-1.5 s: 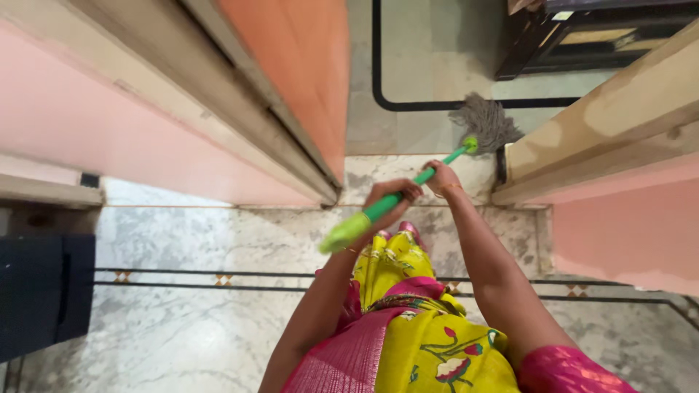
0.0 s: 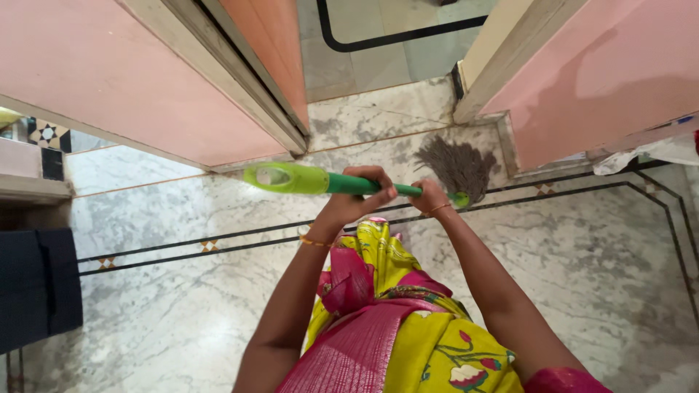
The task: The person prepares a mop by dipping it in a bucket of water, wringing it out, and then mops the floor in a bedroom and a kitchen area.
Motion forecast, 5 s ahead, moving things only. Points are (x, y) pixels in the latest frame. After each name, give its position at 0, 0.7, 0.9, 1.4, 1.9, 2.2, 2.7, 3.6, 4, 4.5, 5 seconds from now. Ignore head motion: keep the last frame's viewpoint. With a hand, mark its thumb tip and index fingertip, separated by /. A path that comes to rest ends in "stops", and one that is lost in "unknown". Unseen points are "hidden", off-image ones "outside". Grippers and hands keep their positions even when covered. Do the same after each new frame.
green-handled string mop: (405, 190) (399, 193) (343, 198) (217, 231) (108, 264) (63, 245) outside outside outside outside outside
left hand: (394, 190)/(386, 194) (383, 209)/(379, 212) (309, 225)/(303, 227) (151, 277)/(152, 285) outside outside outside outside outside outside outside
right hand: (408, 195)/(410, 194) (410, 195)/(404, 191) (358, 195)/(351, 194) (242, 201)/(245, 205) (162, 248)/(161, 245) (95, 227)/(98, 224) (9, 157)/(12, 157) outside outside outside outside

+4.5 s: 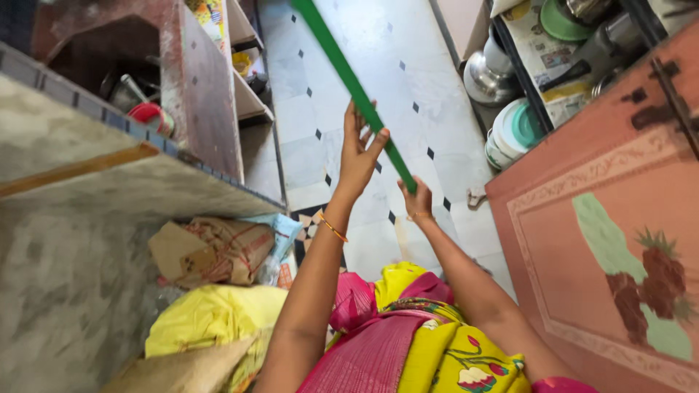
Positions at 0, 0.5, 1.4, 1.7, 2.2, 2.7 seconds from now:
green-handled string mop: (389, 147) (400, 14) outside outside outside outside
left hand: (384, 133)/(365, 103) (373, 37)/(368, 15) outside outside outside outside
right hand: (400, 179)/(406, 182) outside outside outside outside outside

